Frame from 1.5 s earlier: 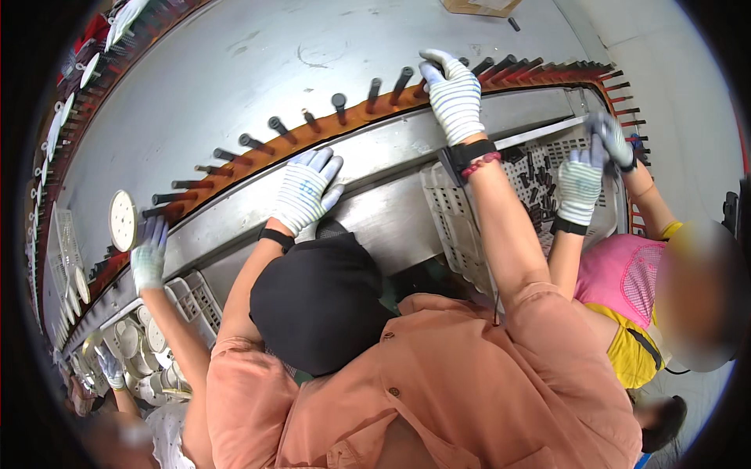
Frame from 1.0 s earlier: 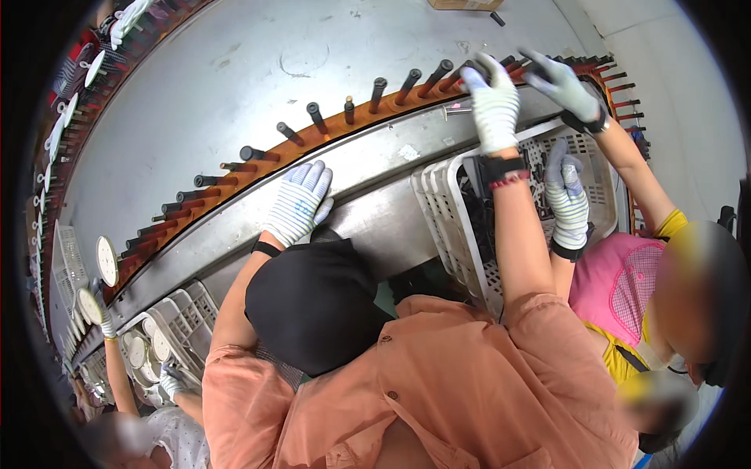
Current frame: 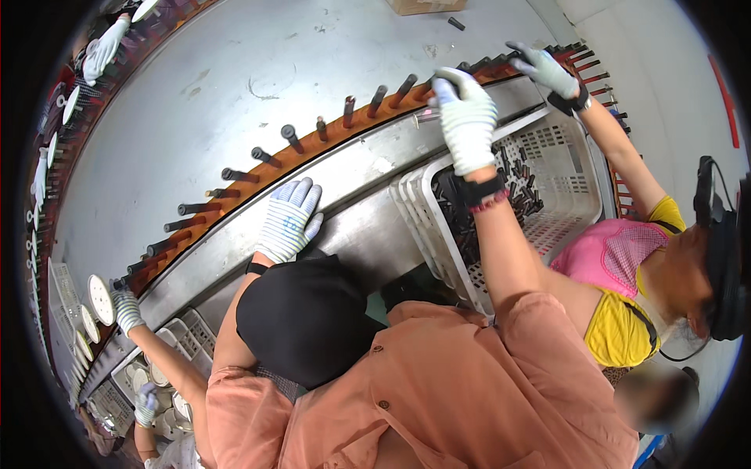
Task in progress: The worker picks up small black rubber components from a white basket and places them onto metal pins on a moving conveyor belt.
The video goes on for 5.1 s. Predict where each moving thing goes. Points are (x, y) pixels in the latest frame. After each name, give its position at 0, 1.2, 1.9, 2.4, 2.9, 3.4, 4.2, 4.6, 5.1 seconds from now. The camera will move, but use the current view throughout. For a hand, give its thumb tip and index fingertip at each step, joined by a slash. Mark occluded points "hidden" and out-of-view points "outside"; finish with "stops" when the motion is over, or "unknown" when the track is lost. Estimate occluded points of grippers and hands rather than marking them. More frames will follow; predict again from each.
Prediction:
brown tapered rubber sleeve: hidden hidden hidden hidden hidden hidden (313, 66) (320, 75) (276, 141)
handful of black rubber sleeves: (452, 89) (461, 54) (480, 75) (432, 77) (373, 85) (414, 98) (477, 124) (479, 144) (469, 183)
left hand: (317, 216)/(316, 188) (314, 219)/(313, 190) (324, 215)/(327, 194) (314, 235)/(317, 222) (318, 229)/(318, 220) (331, 196)/(332, 188) (335, 192)/(334, 188) (332, 68)/(331, 60) (350, 170)/(341, 124)
right hand: (436, 84)/(436, 72) (446, 49)/(460, 46) (482, 59)/(481, 58) (434, 102)/(435, 102) (353, 93)/(362, 87) (484, 162)/(492, 151) (471, 119)/(463, 124) (494, 118)/(472, 124) (479, 150)/(460, 157)

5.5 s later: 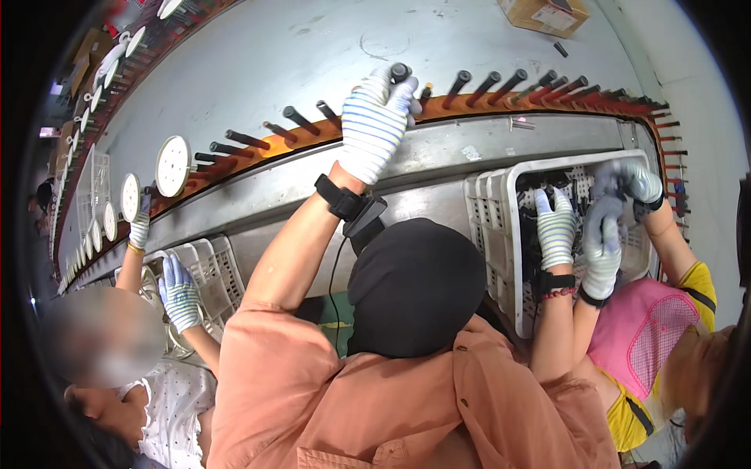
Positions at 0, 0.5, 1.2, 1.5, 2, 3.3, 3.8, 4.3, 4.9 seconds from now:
black rubber sleeve: (399, 74) (359, 86) (285, 117) (293, 115) hidden hidden hidden hidden hidden
handful of black rubber sleeves: hidden hidden hidden hidden (541, 91) (471, 116) (452, 126) (424, 77) (396, 97)
left hand: (412, 81)/(412, 75) (373, 90)/(375, 87) (296, 122)/(298, 112) (348, 138)/(344, 117) (333, 82)/(332, 88) (175, 168)/(175, 172) (319, 137)/(326, 113) (345, 93)/(343, 82) (280, 109)/(285, 104)
right hand: (539, 194)/(549, 191) (489, 98)/(491, 91) (516, 91)/(508, 97) (497, 88)/(500, 85) (525, 78)/(531, 76) (452, 112)/(452, 102) (426, 115)/(447, 95) (398, 69)/(403, 58) (427, 118)/(425, 121)

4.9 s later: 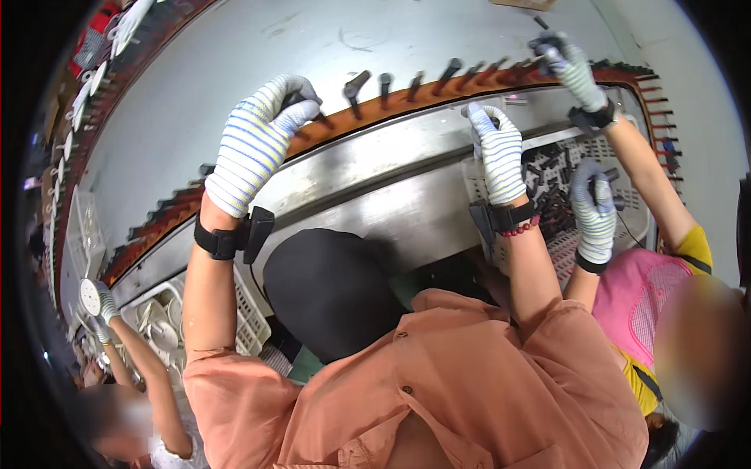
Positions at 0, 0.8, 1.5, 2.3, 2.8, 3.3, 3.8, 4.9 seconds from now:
handful of black rubber sleeves: (436, 83) (396, 116) (427, 57) (497, 84) (537, 104) (565, 117) (589, 129) hidden
left hand: (312, 104)/(315, 97) (419, 67)/(422, 53) (329, 113)/(326, 100) (369, 94)/(379, 64) (351, 106)/(356, 70) (336, 95)/(343, 61) (372, 77)/(381, 50) (430, 19)/(446, 21)
right hand: (471, 104)/(466, 106) (394, 109)/(403, 90) (408, 64)/(413, 52) (490, 73)/(501, 60) (549, 81)/(550, 77) (527, 65)/(529, 59) (563, 117)/(576, 116) (541, 62)/(532, 54)

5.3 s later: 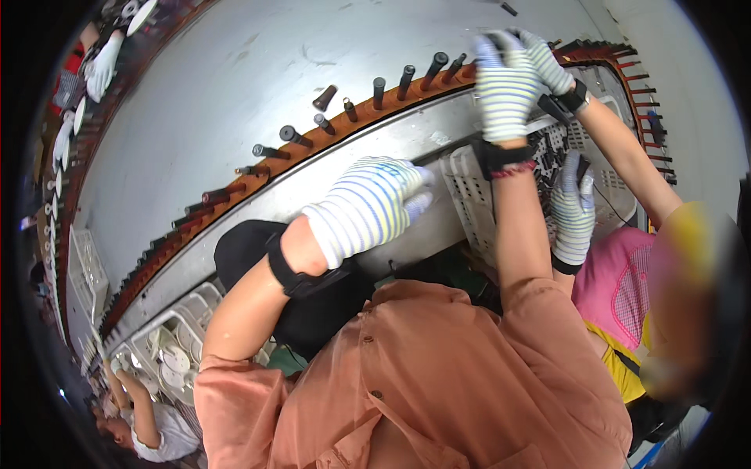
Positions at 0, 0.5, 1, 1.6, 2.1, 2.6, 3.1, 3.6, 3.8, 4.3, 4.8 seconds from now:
handful of black rubber sleeves: hidden (491, 105) (479, 76) (385, 104) (353, 101) (391, 94) (545, 129) hidden hidden hidden hidden
black rubber sleeve: hidden hidden hidden hidden hidden hidden hidden (464, 61) (452, 65) (413, 46) (545, 142)
left hand: (425, 195)/(426, 178) (377, 224)/(377, 214) (365, 232)/(361, 224) (362, 241)/(352, 233) (360, 251)/(361, 249) (353, 264)/(356, 262) (382, 232)/(385, 232) (242, 104)/(238, 97) (212, 129)/(225, 142) (176, 158)/(188, 167) (337, 56)/(340, 48)
right hand: (477, 41)/(487, 34) (504, 87)/(498, 87) (456, 63)/(457, 62) (362, 106)/(374, 92) (337, 109)/(351, 97) (375, 95)/(385, 80) (531, 124)/(538, 118) (447, 63)/(457, 51) (439, 65)/(442, 59) (386, 52)/(391, 48) (536, 142)/(543, 133)

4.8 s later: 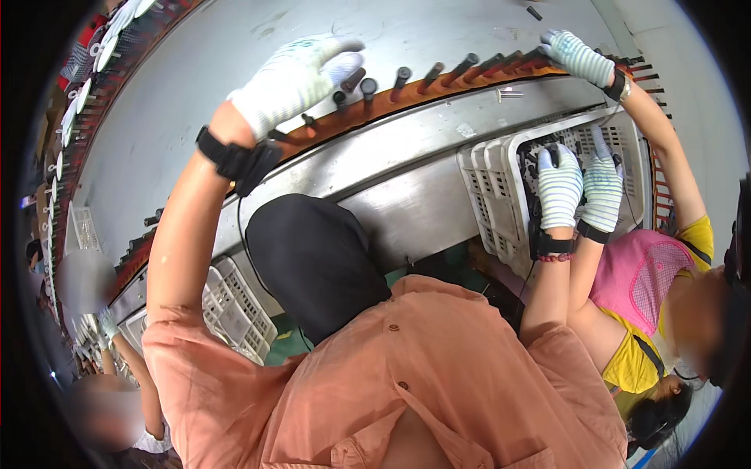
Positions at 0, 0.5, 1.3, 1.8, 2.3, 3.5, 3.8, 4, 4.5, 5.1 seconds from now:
black rubber sleeve: hidden hidden hidden hidden hidden hidden hidden hidden (523, 53) (568, 57)
left hand: (352, 59)/(355, 48) (199, 115)/(206, 107) (245, 111)/(253, 91) (233, 134)/(242, 116) (375, 69)/(376, 54) (294, 68)/(286, 64) (347, 54)/(341, 46) (345, 48)/(338, 45) (408, 46)/(404, 41) (354, 93)/(349, 78)
right hand: (546, 153)/(553, 144) (412, 123)/(409, 98) (424, 89)/(422, 67) (476, 86)/(481, 72) (545, 88)/(555, 81) (537, 97)/(530, 86) (466, 43)/(466, 35) (467, 46)/(465, 38) (510, 46)/(518, 44) (554, 42)/(556, 41)

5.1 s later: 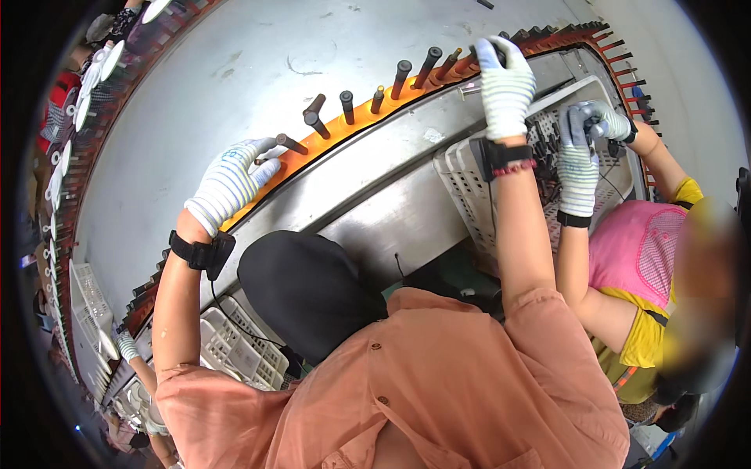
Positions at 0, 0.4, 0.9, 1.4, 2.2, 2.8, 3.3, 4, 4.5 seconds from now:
black rubber sleeve: (499, 55) (426, 76) (447, 56) hidden hidden hidden hidden hidden hidden
left hand: (276, 163)/(274, 145) (233, 195)/(227, 161) (292, 131)/(297, 96) (334, 127)/(335, 101) (317, 121)/(320, 88) (361, 101)/(367, 70) (327, 124)/(328, 98) (440, 213)/(452, 144) (437, 194)/(436, 167)
right hand: (477, 42)/(482, 39) (409, 70)/(418, 66) (418, 47)/(429, 41) (465, 78)/(476, 56) (498, 25)/(500, 19) (522, 92)/(524, 83) (507, 17)/(502, 9) (541, 27)/(538, 26) (531, 20)/(539, 19)

